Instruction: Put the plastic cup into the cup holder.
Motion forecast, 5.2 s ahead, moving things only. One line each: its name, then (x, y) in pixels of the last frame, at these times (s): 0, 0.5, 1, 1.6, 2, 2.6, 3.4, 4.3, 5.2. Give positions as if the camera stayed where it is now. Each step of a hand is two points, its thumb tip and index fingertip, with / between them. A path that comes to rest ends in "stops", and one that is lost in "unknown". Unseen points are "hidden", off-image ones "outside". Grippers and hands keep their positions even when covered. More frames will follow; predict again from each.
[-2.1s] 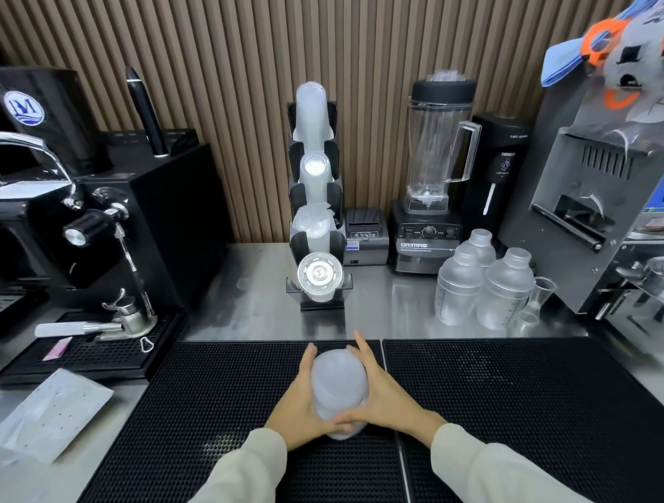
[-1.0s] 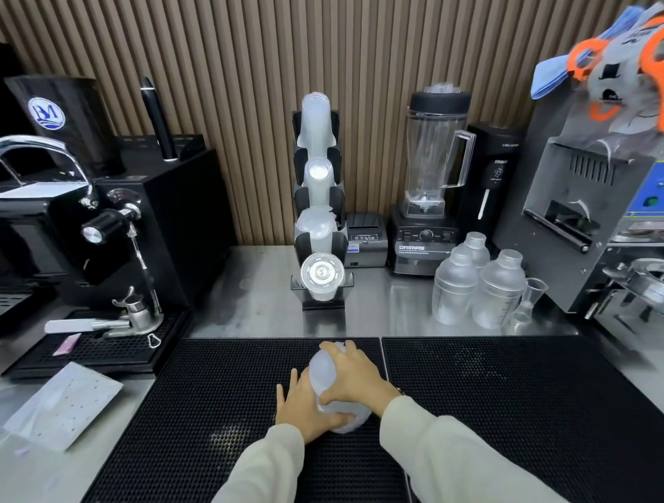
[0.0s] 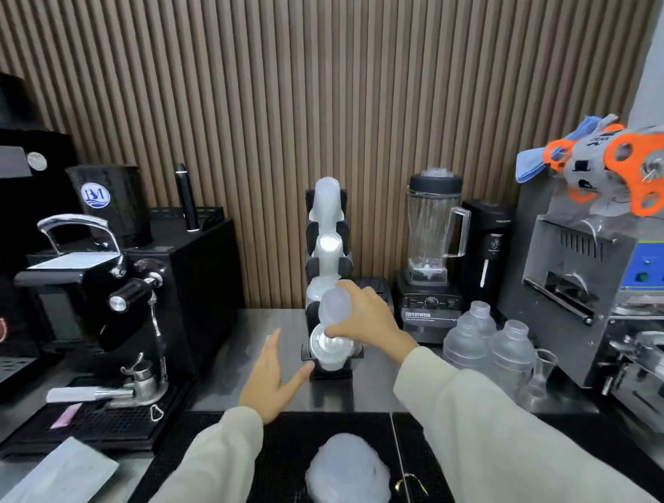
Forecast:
stack of translucent plastic cups: (336, 308) (323, 277) (321, 287) (319, 290) (322, 290) stops
clear plastic sleeve bag: (348, 479) (348, 479) (348, 479) (348, 479) (348, 479) (348, 479) outside outside outside
left hand: (313, 364)/(277, 326) (340, 313)/(307, 268) (341, 313)/(319, 273) (338, 316)/(320, 275) (336, 320)/(319, 272) (335, 403)/(323, 371) (364, 501)/(319, 435) (355, 501)/(323, 441) (354, 501)/(322, 443)
right hand: (326, 331)/(337, 287) (323, 299)/(318, 257) (318, 311)/(318, 267) (320, 308)/(316, 269) (320, 314)/(314, 270) (339, 410)/(335, 391) outside/(366, 430) (356, 494)/(359, 402) (339, 502)/(339, 446)

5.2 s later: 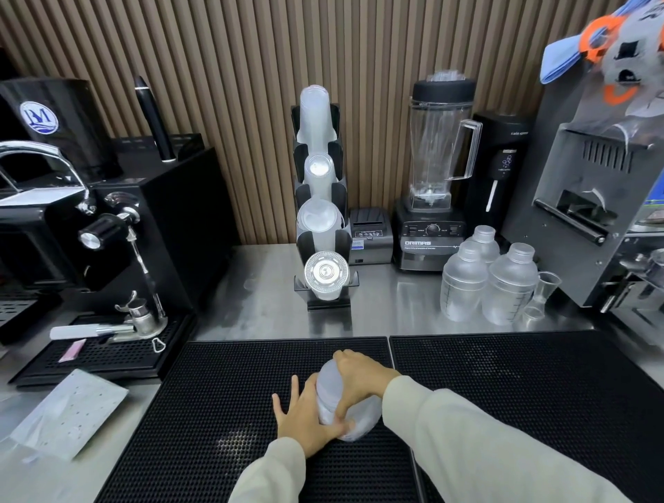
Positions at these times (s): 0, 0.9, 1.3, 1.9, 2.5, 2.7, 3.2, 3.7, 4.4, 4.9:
stack of translucent plastic cups: (336, 383) (335, 382) (339, 379) (347, 372) (329, 289) (328, 231) (311, 200) (314, 211) stops
clear plastic sleeve bag: (355, 418) (356, 417) (356, 417) (353, 411) (347, 393) stops
left hand: (352, 415)/(321, 367) (353, 416)/(320, 368) (354, 418)/(324, 367) (353, 419)/(318, 373) (350, 373)/(314, 318) (331, 331)/(307, 296) (335, 238)/(304, 203) (331, 249)/(309, 220) (328, 241)/(307, 201) (328, 249)/(305, 203)
right hand: (337, 417)/(337, 369) (337, 411)/(340, 369) (337, 408)/(342, 367) (344, 393)/(349, 352) (326, 307)/(334, 263) (322, 248)/(336, 213) (307, 224)/(314, 186) (312, 229)/(313, 191) (314, 226)/(314, 184) (315, 243)/(310, 183)

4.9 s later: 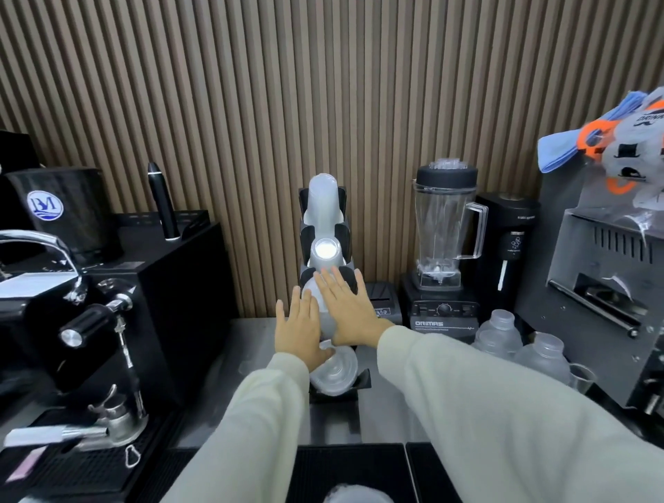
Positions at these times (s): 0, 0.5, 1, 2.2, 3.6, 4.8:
stack of translucent plastic cups: outside outside outside outside (381, 474) (318, 285)
clear plastic sleeve bag: (357, 495) (357, 495) outside outside outside hidden
left hand: (337, 341)/(312, 290) (341, 422)/(347, 392) outside/(327, 489) outside outside/(350, 500) (343, 321)/(305, 278)
right hand: (322, 333)/(317, 270) outside/(359, 477) outside outside/(364, 488) (357, 453)/(377, 457) (302, 302)/(321, 260)

